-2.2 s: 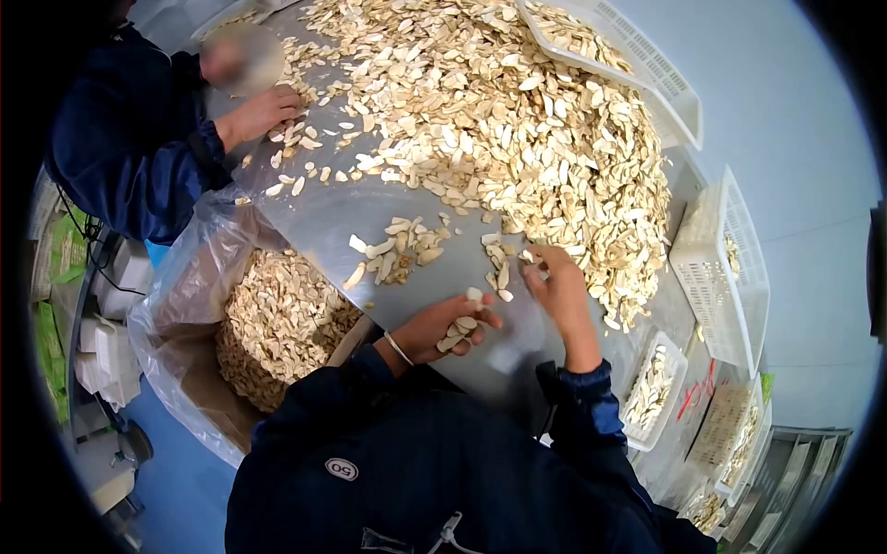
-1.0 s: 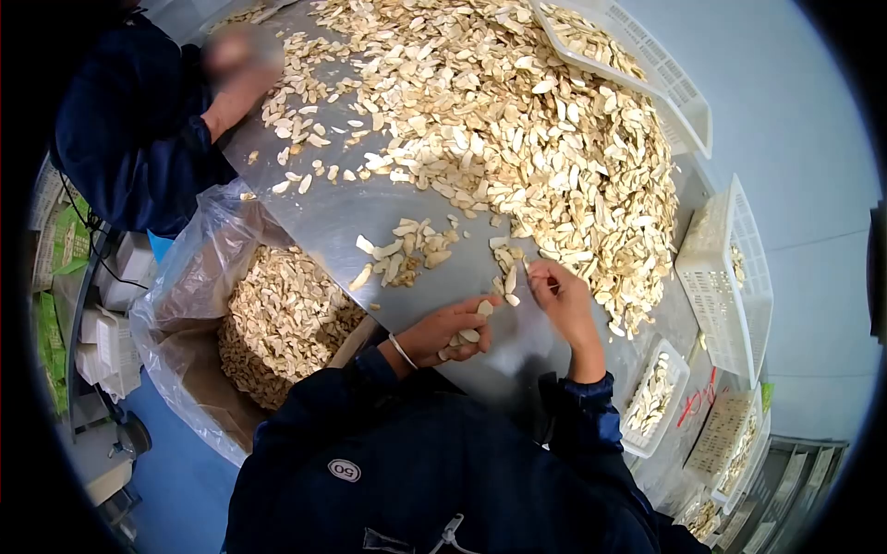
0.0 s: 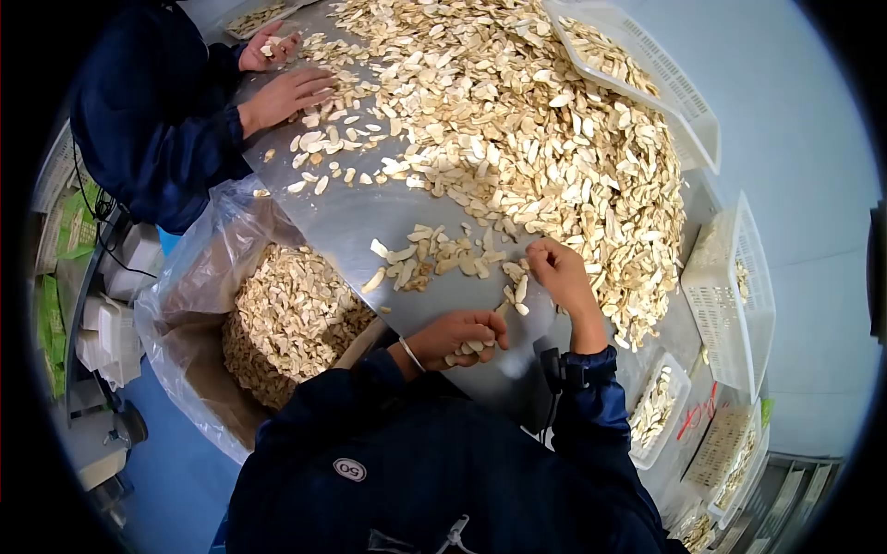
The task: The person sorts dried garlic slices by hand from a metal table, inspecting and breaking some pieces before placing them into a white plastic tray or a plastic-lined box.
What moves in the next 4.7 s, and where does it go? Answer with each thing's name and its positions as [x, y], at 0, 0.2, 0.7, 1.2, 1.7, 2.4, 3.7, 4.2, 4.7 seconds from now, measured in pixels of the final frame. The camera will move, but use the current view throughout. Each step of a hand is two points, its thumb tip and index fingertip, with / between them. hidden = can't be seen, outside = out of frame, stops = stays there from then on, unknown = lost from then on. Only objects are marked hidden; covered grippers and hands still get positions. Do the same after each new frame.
thin dried garlic slice: hidden hidden hidden [529, 224] [540, 249] [499, 309] [495, 334] [485, 325] hidden
right hand: [532, 252]/[531, 252] [517, 263]/[515, 252] [516, 242]/[522, 221] [526, 231]/[529, 216] [545, 243]/[531, 245] [515, 301]/[515, 293] [494, 356]/[498, 330] [486, 351]/[486, 322] [518, 324]/[525, 302]

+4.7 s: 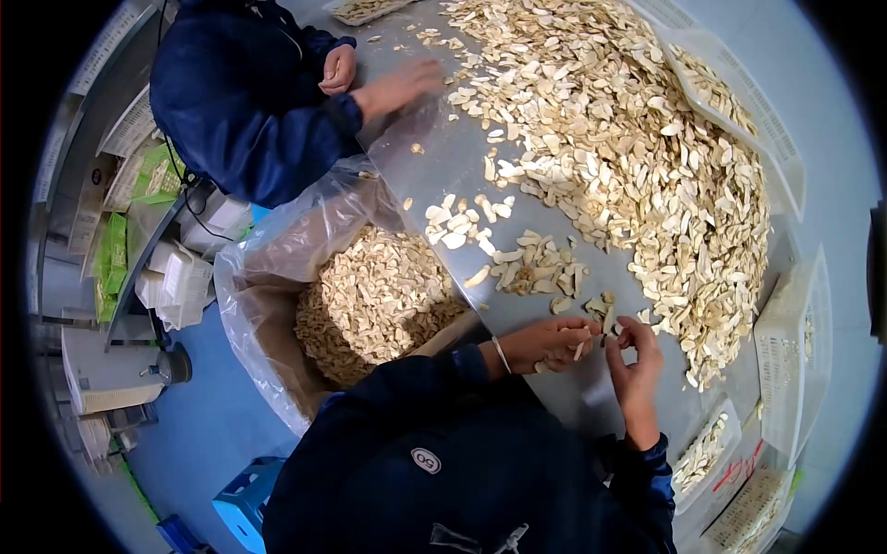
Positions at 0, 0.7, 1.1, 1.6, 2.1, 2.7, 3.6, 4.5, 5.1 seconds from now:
handful of dried garlic slices: [554, 360] [540, 387] [537, 386] [551, 378] [557, 368] [551, 350] stops
small heap of dried garlic slices: [534, 266] [466, 244] hidden hidden hidden hidden hidden hidden hidden
left hand: [587, 330]/[596, 337] [576, 393]/[563, 402] [577, 389]/[566, 400] [582, 368]/[591, 377] [584, 355]/[595, 361] [575, 329]/[587, 330] [576, 332]/[589, 334] stops
right hand: [608, 342]/[620, 322] [471, 294]/[470, 234] [462, 271]/[448, 238] [668, 260]/[680, 240] [619, 251]/[622, 251] [621, 252]/[617, 241] [575, 276]/[581, 269] [642, 237]/[637, 242] [607, 282]/[606, 271]

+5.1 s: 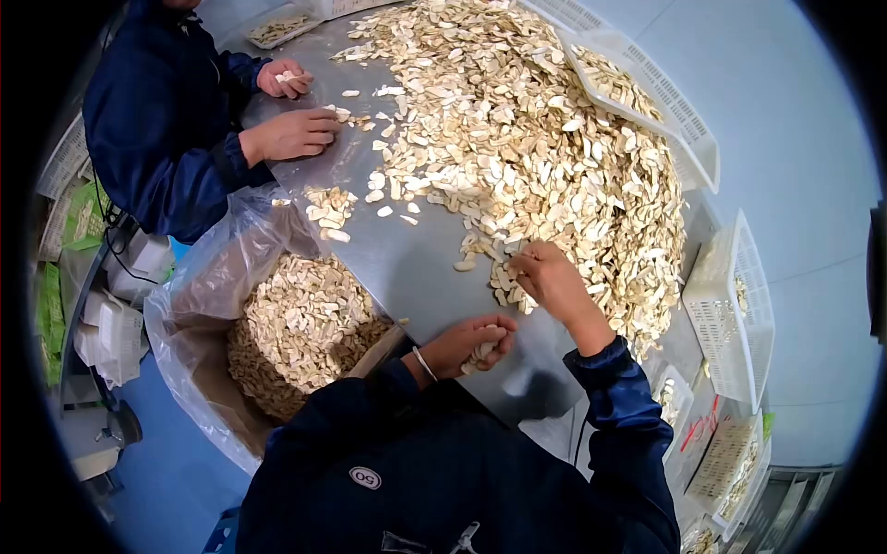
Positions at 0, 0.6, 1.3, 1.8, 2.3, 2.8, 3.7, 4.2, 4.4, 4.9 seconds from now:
cream dried garlic slice: hidden [602, 210] [516, 330] [520, 334] [519, 339] [516, 334] hidden hidden hidden hidden
small dried garlic slice: hidden hidden hidden hidden hidden hidden hidden [568, 253] [558, 258] [559, 274]
right hand: [522, 276]/[520, 266] [607, 209]/[599, 213] [522, 334]/[526, 326] [523, 346]/[522, 330] [521, 347]/[520, 333] [525, 339]/[522, 329] [557, 274]/[554, 266] [577, 261]/[567, 245] [563, 263]/[561, 251] [554, 287]/[555, 273]

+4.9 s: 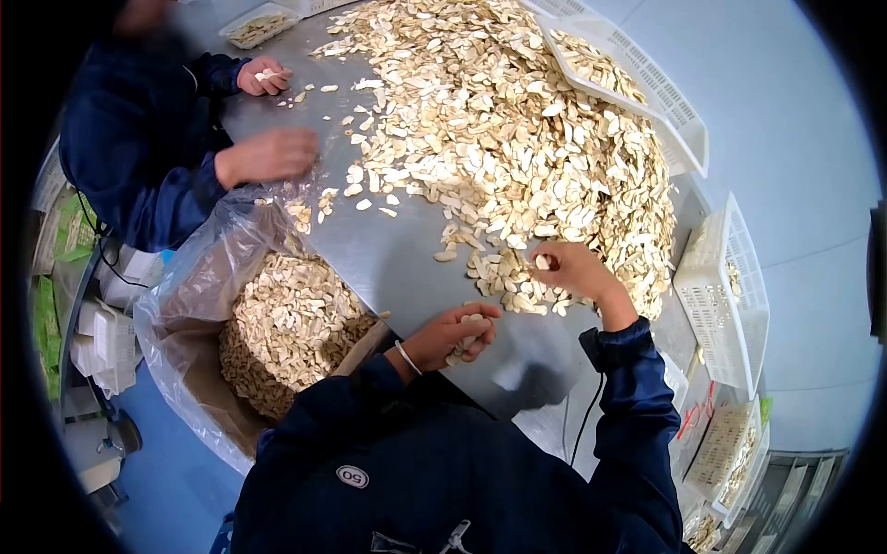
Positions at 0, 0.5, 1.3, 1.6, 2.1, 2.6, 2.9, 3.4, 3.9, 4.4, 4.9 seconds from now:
handful of dried garlic slices: [466, 337] [467, 339] [461, 372] [460, 369] [464, 353] [460, 355] [463, 353] [462, 355] [463, 356] [462, 352] [433, 322]
left hand: [485, 323]/[500, 317] [487, 322]/[502, 317] [493, 361]/[489, 377] [493, 356]/[486, 371] [489, 339]/[501, 344] [486, 336]/[500, 340] [487, 336]/[501, 339] [489, 338]/[500, 344] [489, 339]/[498, 348] [487, 333]/[501, 335] [450, 288]/[465, 309]
right hand: [537, 275]/[538, 261] [528, 288]/[536, 294] [519, 279]/[521, 270] [500, 253]/[492, 242] [500, 261]/[492, 251] [486, 250]/[487, 244] [493, 251]/[501, 253] [491, 242]/[488, 243] [500, 274]/[509, 271] [504, 289]/[510, 295] [552, 305]/[553, 303]

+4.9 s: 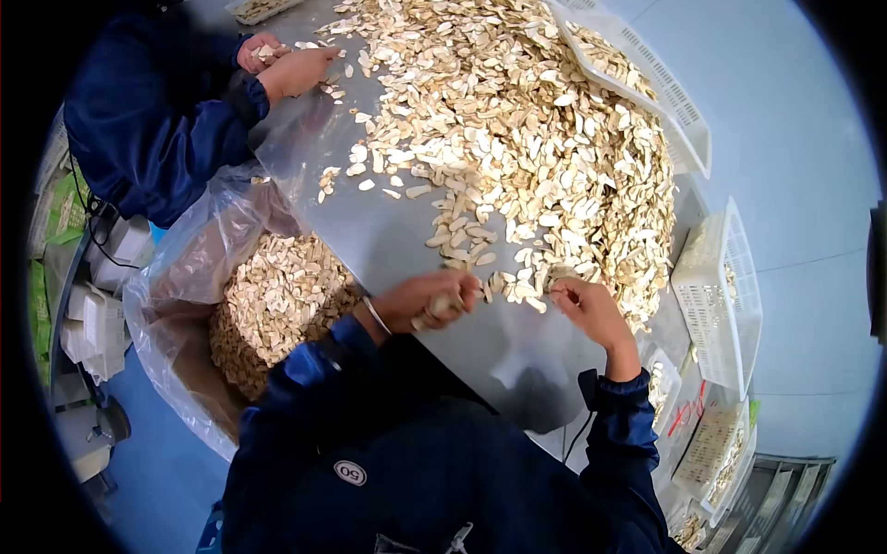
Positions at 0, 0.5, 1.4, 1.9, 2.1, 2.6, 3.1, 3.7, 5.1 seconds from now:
handful of dried garlic slices: [437, 309] [393, 247] [436, 328] [435, 296] [441, 317] [458, 333] [458, 331] [459, 320] [465, 337]
narrow dried garlic slice: hidden hidden hidden hidden hidden [492, 260] [491, 261] [496, 267] [476, 318]
left hand: [456, 274]/[470, 297] [404, 235]/[422, 221] [461, 307]/[473, 297] [449, 273]/[454, 254] [458, 291]/[472, 286] [478, 313]/[489, 320] [480, 309]/[491, 314] [481, 293]/[487, 294] [483, 321]/[490, 324]
right hand: [557, 295]/[558, 293] [534, 305]/[532, 291] [544, 282]/[538, 266] [532, 278]/[533, 271] [525, 273]/[529, 272] [508, 262]/[507, 259] [499, 266]/[501, 254] [504, 270]/[501, 266] [493, 277]/[489, 263]

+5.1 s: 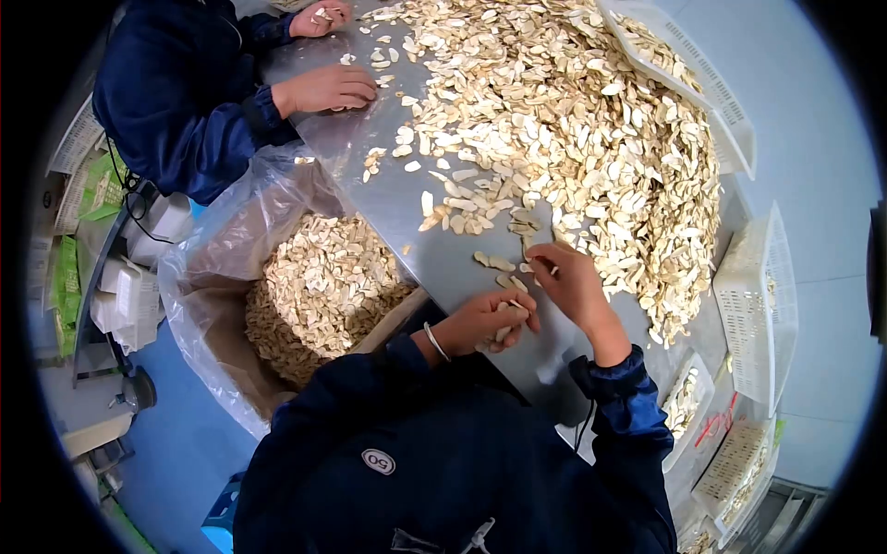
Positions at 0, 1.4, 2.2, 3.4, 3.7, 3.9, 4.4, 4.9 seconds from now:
handful of dried garlic slices: [504, 324] [500, 333] [490, 333] [492, 337] [524, 341] [503, 301] [537, 333] [542, 326]
small pale garlic slice: hidden hidden hidden hidden hidden [590, 279] [594, 281] [561, 315]
left hand: [524, 308]/[531, 313] [521, 316]/[535, 315] [513, 318]/[522, 321] [518, 319]/[537, 317] [547, 318]/[553, 304] [521, 272]/[528, 257] [564, 312]/[575, 312] [561, 295]/[569, 313]
right hand: [537, 264]/[533, 250] [577, 254]/[574, 249] [568, 282]/[564, 271] [596, 277]/[600, 259] [616, 264]/[614, 253] [613, 273]/[610, 266] [601, 287]/[602, 278] [597, 279]/[598, 262]

